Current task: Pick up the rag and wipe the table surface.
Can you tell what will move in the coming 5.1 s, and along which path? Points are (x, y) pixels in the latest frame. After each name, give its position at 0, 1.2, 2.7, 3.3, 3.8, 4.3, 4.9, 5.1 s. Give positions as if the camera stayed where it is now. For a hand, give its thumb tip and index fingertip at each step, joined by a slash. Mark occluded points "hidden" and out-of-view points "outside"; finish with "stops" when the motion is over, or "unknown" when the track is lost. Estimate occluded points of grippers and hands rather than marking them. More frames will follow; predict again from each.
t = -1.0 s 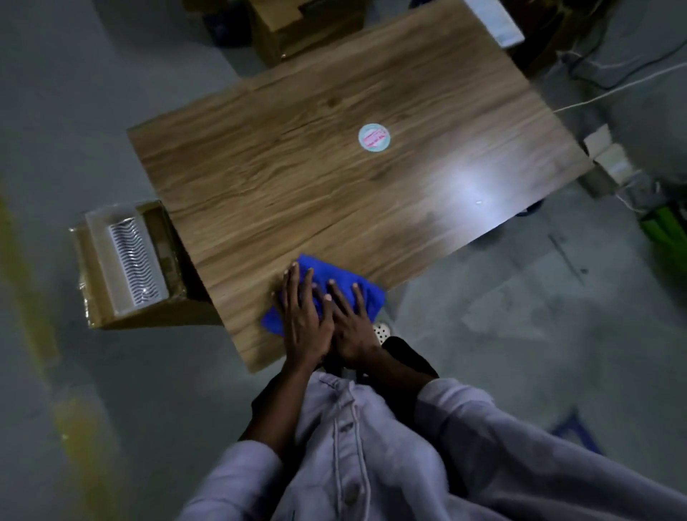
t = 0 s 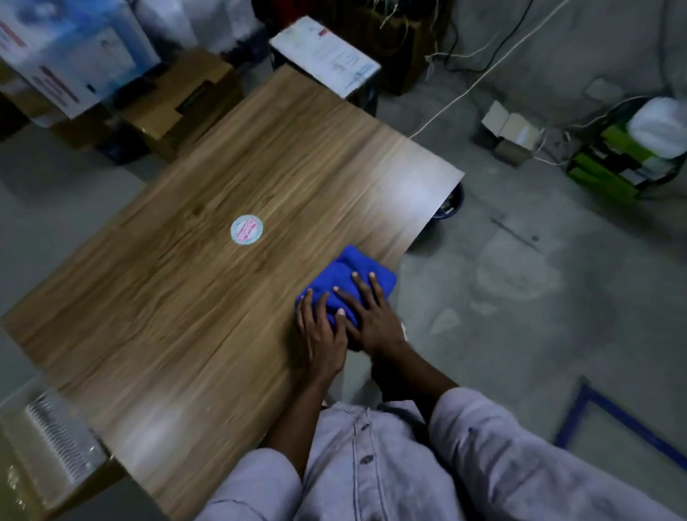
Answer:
blue cloth rag: (347, 284) (434, 176) (313, 187) (214, 339) (191, 337) (187, 328) (193, 306) (197, 305)
left hand: (338, 312)/(325, 300) (399, 230)/(382, 215) (287, 191)/(282, 185) (218, 313)/(218, 315) (145, 343)/(152, 321) (152, 317)/(161, 317) (159, 298)/(166, 305) (134, 296)/(144, 295)
right hand: (340, 317)/(340, 289) (424, 192)/(429, 174) (341, 129)/(303, 159) (244, 311)/(248, 256) (257, 343)/(266, 310) (220, 340)/(215, 344) (199, 324)/(207, 311) (242, 327)/(236, 307)

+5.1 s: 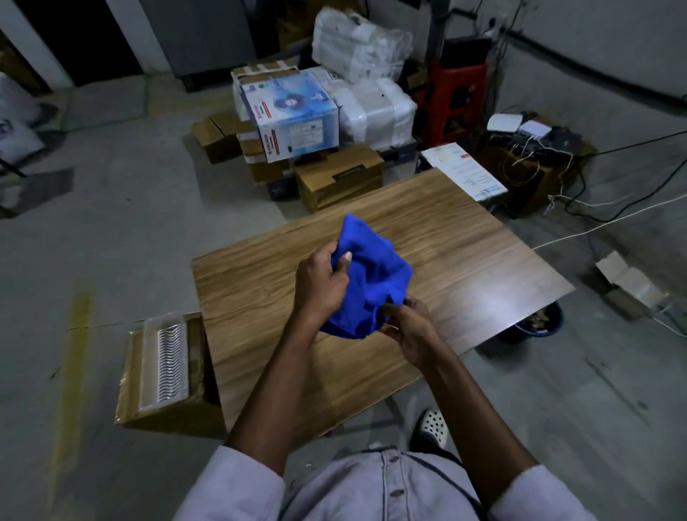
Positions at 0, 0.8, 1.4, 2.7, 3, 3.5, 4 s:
blue cloth rag: (366, 279) (337, 318) (338, 316) (277, 320) (190, 327) (114, 351) (151, 360)
left hand: (347, 253)/(352, 255) (309, 290)/(310, 278) (269, 286)/(304, 290) (270, 341)/(253, 343) (196, 376)/(180, 351) (87, 375)/(67, 376) (151, 382)/(146, 392)
right hand: (378, 312)/(378, 297) (370, 300)/(352, 303) (389, 326)/(389, 320) (275, 327)/(268, 313) (200, 309)/(195, 327) (106, 338)/(134, 336) (136, 345)/(164, 331)

